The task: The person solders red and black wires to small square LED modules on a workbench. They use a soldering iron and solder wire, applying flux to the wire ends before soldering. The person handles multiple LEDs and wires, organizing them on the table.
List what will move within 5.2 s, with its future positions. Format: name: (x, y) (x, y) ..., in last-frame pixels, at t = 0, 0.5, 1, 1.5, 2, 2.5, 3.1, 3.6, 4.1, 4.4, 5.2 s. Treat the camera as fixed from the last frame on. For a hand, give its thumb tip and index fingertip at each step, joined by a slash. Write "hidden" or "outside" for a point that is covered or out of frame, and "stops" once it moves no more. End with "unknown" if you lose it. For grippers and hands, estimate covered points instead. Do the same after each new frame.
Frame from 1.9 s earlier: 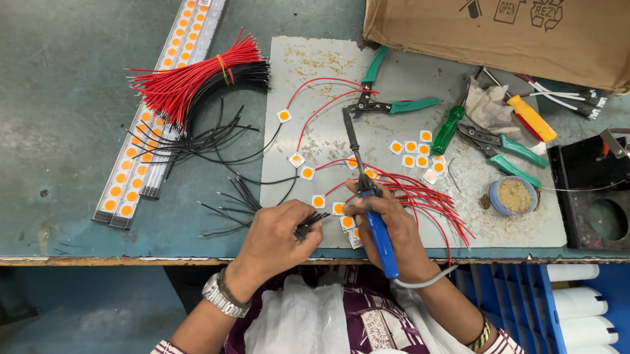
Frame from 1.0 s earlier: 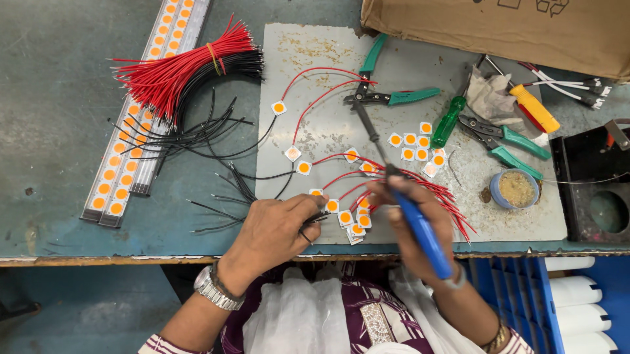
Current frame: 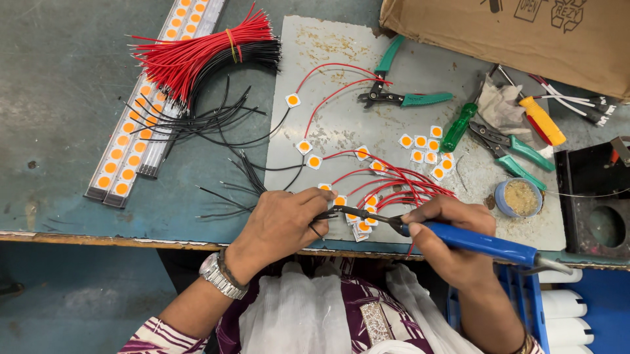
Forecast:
blue soldering iron: (438, 233) (452, 233) (432, 231) (480, 229) (603, 266) (569, 246) (563, 241) (577, 230) (374, 210) (375, 205) (441, 200)
small bunch of black wires: (323, 216) (324, 218) (323, 217) (323, 217) (301, 226) (299, 228) (299, 227) (278, 185) (308, 224) (317, 229) (322, 230)
square LED module with red lead: (340, 201) (340, 201) (340, 201) (340, 201) (340, 201) (340, 201) (340, 201) (335, 183) (328, 200) stops
square LED module with red lead: (352, 216) (352, 216) (352, 216) (352, 216) (352, 216) (352, 216) (352, 216) (352, 216) (352, 215) (344, 208) (337, 212)
square LED module with red lead: (364, 226) (364, 226) (364, 226) (364, 226) (364, 226) (364, 226) (364, 226) (364, 226) (359, 220) (356, 217) (352, 217)
left hand: (323, 221)/(325, 203) (324, 221)/(329, 199) (325, 221)/(327, 202) (326, 221)/(326, 202) (309, 228)/(307, 215) (307, 229)/(298, 221) (309, 227)/(303, 216) (290, 183)/(290, 173) (318, 226)/(318, 212) (322, 233)/(322, 219) (320, 232)/(322, 213)
right hand: (413, 225)/(413, 220) (426, 225)/(425, 219) (412, 226)/(411, 220) (462, 224)/(460, 215) (596, 252)/(585, 247) (555, 231)/(546, 228) (554, 228)/(544, 225) (581, 234)/(566, 218) (363, 228)/(365, 210) (360, 227)/(362, 203) (419, 220)/(435, 197)

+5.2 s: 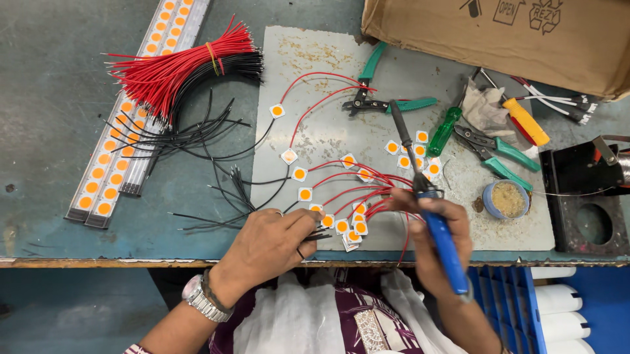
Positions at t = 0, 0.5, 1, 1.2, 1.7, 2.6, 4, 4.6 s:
blue soldering iron: (429, 205) (477, 235) (425, 255) (420, 252) (418, 253) (428, 253) (445, 216) (408, 192)
small bunch of black wires: (313, 238) (308, 236) (311, 235) (312, 235) (312, 236) (314, 235) (311, 231) (289, 184)
square LED module with red lead: (305, 194) (305, 194) (305, 194) (305, 194) (305, 194) (305, 194) (305, 194) (300, 181)
square LED module with red lead: (316, 209) (316, 209) (316, 209) (316, 209) (316, 209) (316, 209) (316, 209) (311, 190)
square LED module with red lead: (328, 221) (328, 221) (328, 221) (328, 221) (328, 221) (328, 221) (328, 221) (326, 190)
left hand: (311, 240)/(312, 222) (310, 240)/(308, 225) (309, 238)/(305, 228) (310, 238)/(306, 228) (310, 239)/(308, 226) (311, 238)/(310, 223) (306, 231)/(304, 226) (298, 190)/(295, 182)
right hand: (409, 225)/(423, 201) (488, 246)/(482, 218) (405, 251)/(403, 242) (400, 247)/(399, 239) (399, 248)/(397, 240) (404, 247)/(402, 240) (438, 217)/(432, 197) (392, 213)/(398, 186)

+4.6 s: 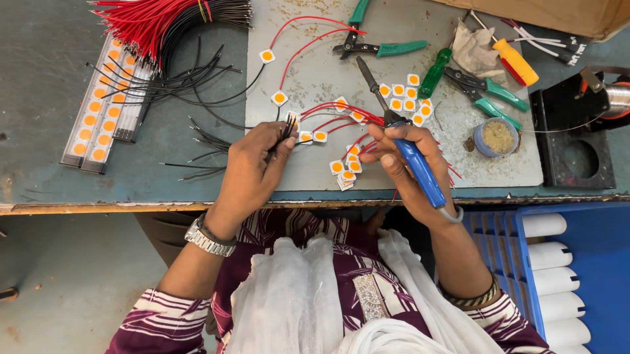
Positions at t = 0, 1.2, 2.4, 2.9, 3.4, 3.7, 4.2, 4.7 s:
blue soldering iron: (402, 138) (361, 168) (444, 190) (418, 185) (418, 185) (414, 184) (434, 166) (358, 162)
small bunch of black wires: (283, 136) (302, 186) (312, 193) (313, 191) (315, 188) (315, 187) (318, 187) (289, 162)
square LED module with red lead: (337, 167) (330, 168) (328, 170) (328, 170) (328, 170) (328, 170) (328, 170) (318, 145)
left hand: (292, 141)/(290, 134) (313, 184)/(311, 178) (317, 195)/(312, 184) (316, 192)/(314, 184) (317, 188)/(314, 183) (314, 186)/(314, 180) (317, 189)/(317, 178) (303, 162)/(294, 148)
right hand: (386, 159)/(391, 133) (351, 192)/(349, 164) (427, 185)/(425, 180) (395, 181)/(394, 178) (396, 180)/(397, 177) (394, 179)/(394, 177) (410, 169)/(406, 151) (340, 184)/(342, 157)

